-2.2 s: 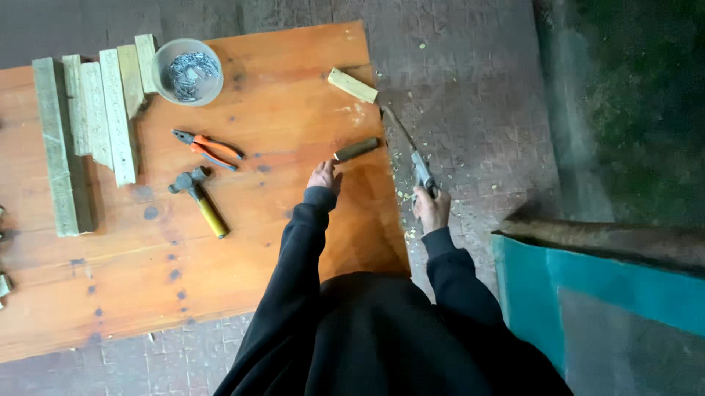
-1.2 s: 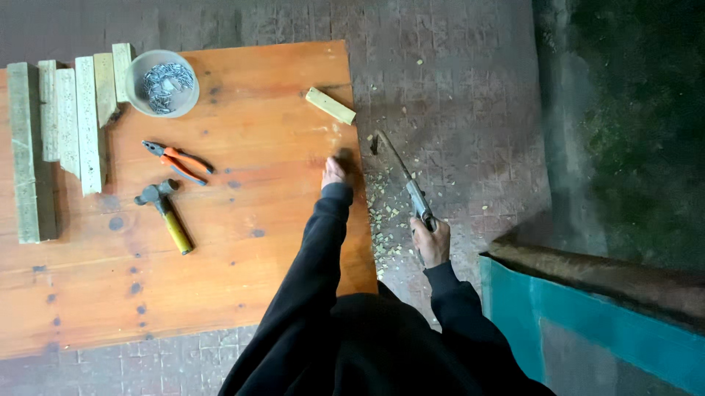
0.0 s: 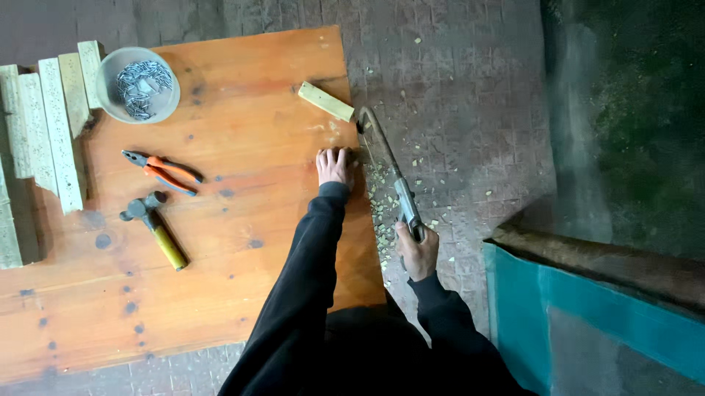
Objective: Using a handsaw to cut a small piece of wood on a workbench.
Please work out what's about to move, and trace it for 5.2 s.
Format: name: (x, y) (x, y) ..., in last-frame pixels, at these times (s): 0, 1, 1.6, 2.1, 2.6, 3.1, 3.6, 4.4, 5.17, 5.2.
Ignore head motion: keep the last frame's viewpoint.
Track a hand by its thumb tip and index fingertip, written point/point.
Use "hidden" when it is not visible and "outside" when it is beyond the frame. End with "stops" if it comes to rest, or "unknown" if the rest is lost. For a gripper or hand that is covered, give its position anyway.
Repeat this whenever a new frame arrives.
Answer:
hacksaw with grey handle: (395, 180) (393, 180) (392, 179) (390, 183) (384, 167) (376, 125) (390, 177) (369, 123) (390, 169) (390, 168)
right hand: (396, 222)/(400, 249) (394, 227)/(398, 248) (391, 222)/(394, 246) (390, 229)/(393, 250) (381, 210)/(380, 228) (375, 158)/(375, 172) (388, 218)/(385, 244) (371, 154)/(373, 165) (388, 209)/(388, 237) (388, 208)/(389, 237)

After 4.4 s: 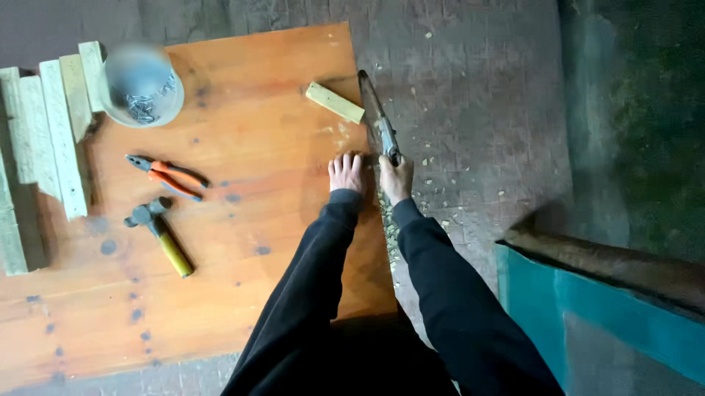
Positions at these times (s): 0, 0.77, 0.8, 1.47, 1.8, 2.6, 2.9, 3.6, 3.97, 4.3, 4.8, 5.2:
hacksaw with grey handle: (381, 123) (406, 175) (406, 175) (382, 120) (393, 120) (392, 119) (400, 127) (400, 154) (405, 167) (417, 175) (409, 180) (406, 184)
right hand: (384, 157)/(385, 168) (403, 219)/(403, 249) (403, 218)/(404, 249) (383, 145)/(381, 154) (388, 159)/(386, 170) (392, 147)/(392, 161) (400, 147)/(403, 165) (402, 194)/(405, 219) (407, 208)/(410, 232) (414, 218)/(417, 245) (409, 223)/(412, 252) (404, 227)/(406, 257)

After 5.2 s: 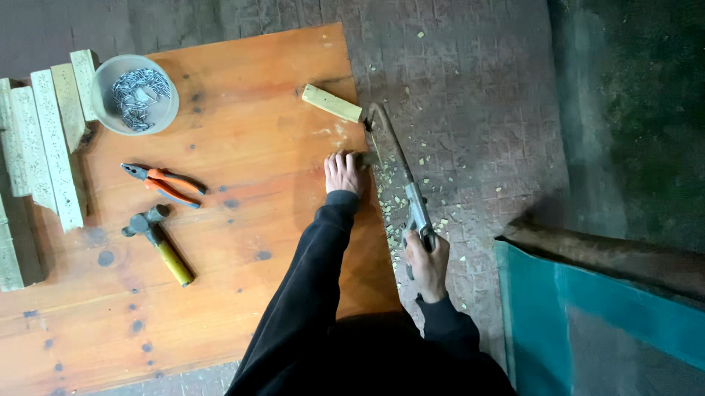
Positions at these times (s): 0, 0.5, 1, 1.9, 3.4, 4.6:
hacksaw with grey handle: (407, 185) (392, 147) (394, 173) (396, 178) (380, 124) (394, 137)
right hand: (406, 228)/(410, 259) (389, 177)/(389, 197) (392, 222)/(392, 242) (390, 225)/(392, 247) (376, 153)/(381, 168) (396, 175)/(393, 192)

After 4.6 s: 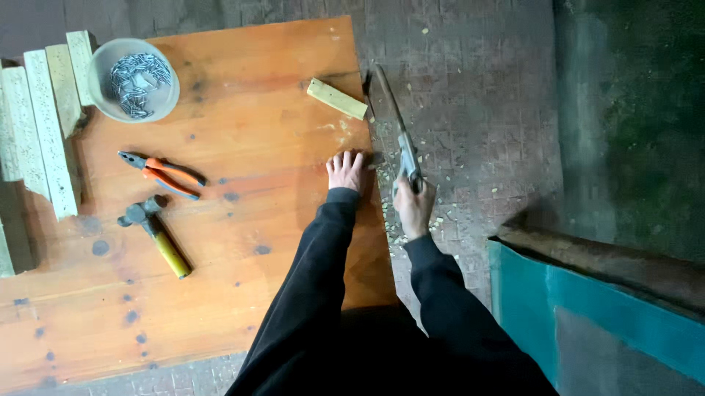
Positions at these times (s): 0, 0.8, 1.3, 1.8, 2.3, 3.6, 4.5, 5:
hacksaw with grey handle: (399, 136) (409, 173) (403, 183) (382, 127) (388, 130) (391, 133) (385, 124) (393, 149)
right hand: (400, 175)/(396, 192) (407, 218)/(412, 238) (402, 233)/(402, 250) (383, 151)/(382, 157) (385, 167)/(384, 180) (386, 166)/(386, 180) (383, 153)/(385, 162) (390, 171)/(392, 188)

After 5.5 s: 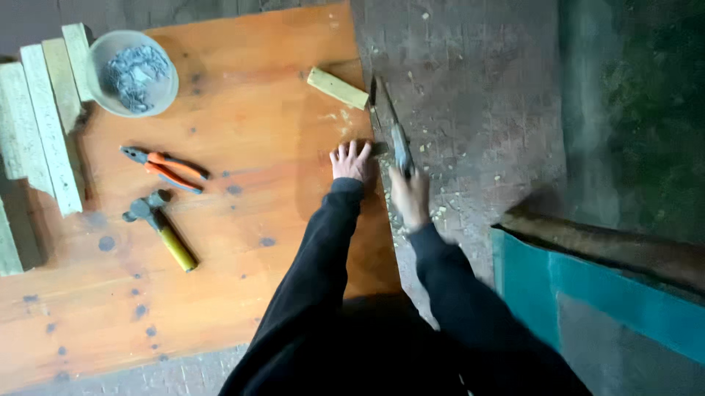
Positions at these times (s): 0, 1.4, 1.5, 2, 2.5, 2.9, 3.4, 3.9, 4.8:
hacksaw with grey handle: (394, 132) (389, 120) (389, 121) (408, 169) (388, 122) (401, 162) (394, 131) (386, 124) (383, 123)
right hand: (391, 170)/(396, 185) (384, 130)/(385, 147) (386, 137)/(384, 148) (408, 208)/(408, 230) (382, 162)/(390, 166) (399, 206)/(403, 223) (390, 169)/(389, 179) (386, 155)/(390, 165) (382, 150)/(385, 158)

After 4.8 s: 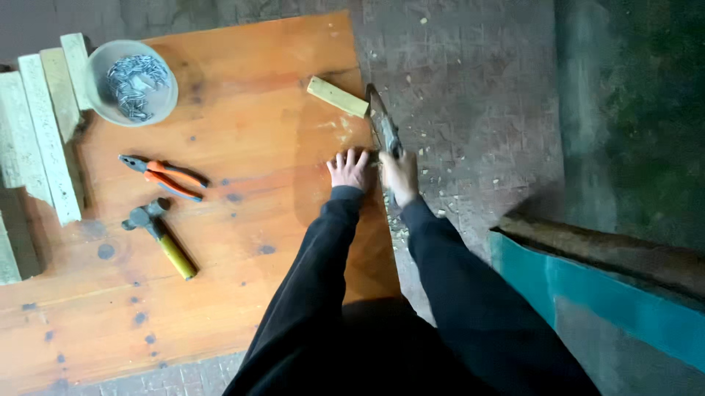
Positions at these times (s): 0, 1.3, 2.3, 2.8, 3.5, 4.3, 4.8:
hacksaw with grey handle: (384, 125) (390, 128) (397, 136) (388, 130) (389, 133) (397, 146) (396, 164)
right hand: (383, 153)/(387, 161) (387, 160)/(390, 175) (390, 162)/(395, 177) (381, 173)/(385, 184) (384, 162)/(386, 171) (388, 171)/(395, 191) (392, 207)/(397, 220)

